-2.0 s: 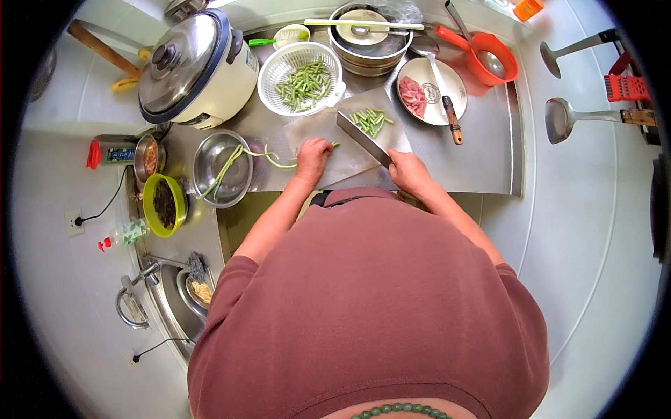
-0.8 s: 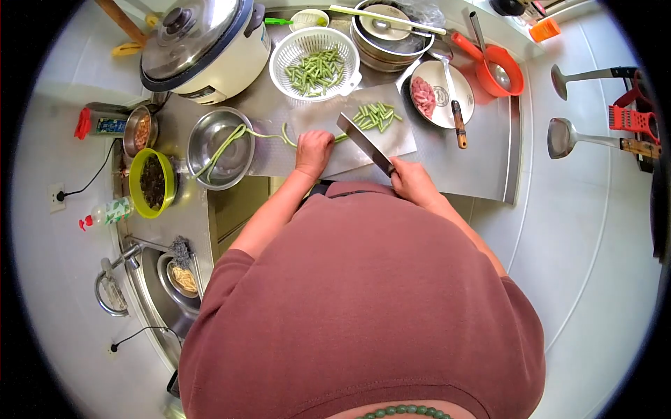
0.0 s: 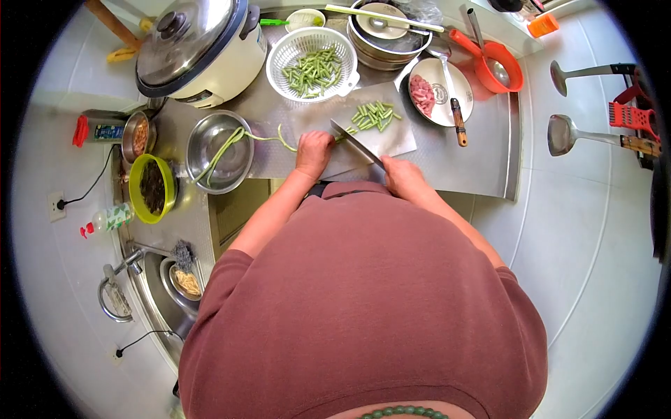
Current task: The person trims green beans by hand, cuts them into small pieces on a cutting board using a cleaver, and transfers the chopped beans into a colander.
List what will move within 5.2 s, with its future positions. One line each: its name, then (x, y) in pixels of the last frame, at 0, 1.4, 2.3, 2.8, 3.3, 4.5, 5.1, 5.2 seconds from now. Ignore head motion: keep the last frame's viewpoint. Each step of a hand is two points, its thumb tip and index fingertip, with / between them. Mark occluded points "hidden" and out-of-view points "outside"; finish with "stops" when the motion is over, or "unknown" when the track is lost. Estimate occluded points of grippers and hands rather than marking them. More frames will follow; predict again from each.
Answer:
steel cleaver: (359, 145) (374, 133) (367, 145) (364, 142) (361, 138) (372, 135) (362, 144) (361, 144)
bunch of long green beans: (313, 144) (327, 137) (322, 139) (319, 139) (319, 140) (326, 134) stops
left hand: (329, 143)/(331, 143) (346, 143)/(346, 136) unknown
right hand: (389, 171)/(386, 165) (400, 158)/(397, 151) (398, 170)/(391, 161) (394, 167)/(390, 162) (390, 161)/(387, 156) (399, 167)/(395, 158) (392, 171)/(389, 166) (392, 171)/(388, 166)

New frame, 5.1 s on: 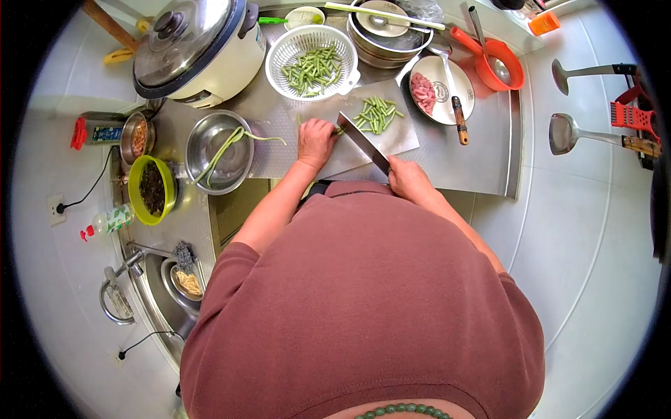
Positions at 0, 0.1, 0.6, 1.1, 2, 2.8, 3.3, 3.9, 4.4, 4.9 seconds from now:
steel cleaver: (364, 144) (363, 143) (359, 138) (364, 135) (356, 149) (349, 142) (369, 136) (372, 141) (363, 145) (359, 147)
bunch of long green beans: (322, 132) (322, 132) (325, 136) (327, 136) (322, 138) (319, 136) (333, 138) (334, 136) (330, 137) (332, 144)
right hand: (394, 171)/(390, 165) (393, 171)/(390, 165) (387, 164)/(384, 160) (391, 162)/(388, 155) (385, 175)/(382, 169) (377, 168)/(377, 165) (395, 162)/(391, 153) (401, 169)/(397, 162) (392, 170)/(388, 165) (387, 173)/(385, 167)

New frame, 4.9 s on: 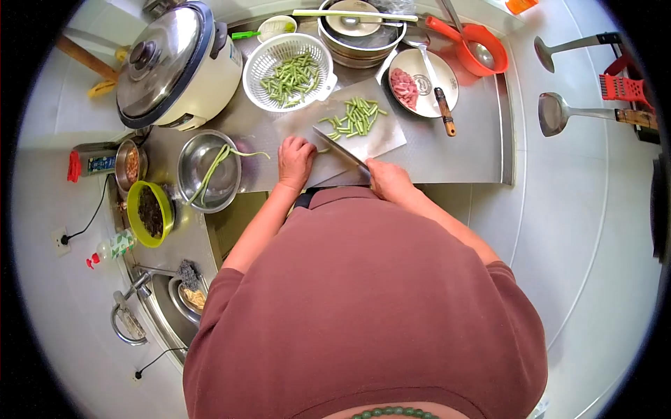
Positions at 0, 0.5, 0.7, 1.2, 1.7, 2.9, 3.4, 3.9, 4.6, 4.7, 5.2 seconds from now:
steel cleaver: (343, 151) (346, 143) (345, 147) (344, 153) (339, 152) (339, 157) (337, 157) (335, 157) (348, 149) (360, 141) (398, 119)
left hand: (314, 152)/(314, 150) (305, 145)/(308, 139) (305, 147)/(307, 142) (309, 151)/(308, 150) (306, 156)/(306, 145) (310, 158)/(307, 155) (309, 157)/(307, 156) (307, 156)/(307, 155) (310, 155)/(307, 154) (311, 154)/(309, 152) (316, 149)/(313, 133)
right hand: (374, 174)/(372, 169) (378, 169)/(373, 159) (378, 171)/(374, 165) (376, 176)/(373, 169) (372, 173)/(369, 169) (372, 178)/(368, 172) (372, 177)/(369, 174) (370, 177)/(369, 173) (379, 176)/(373, 166) (389, 174)/(384, 162) (419, 154)/(414, 138)

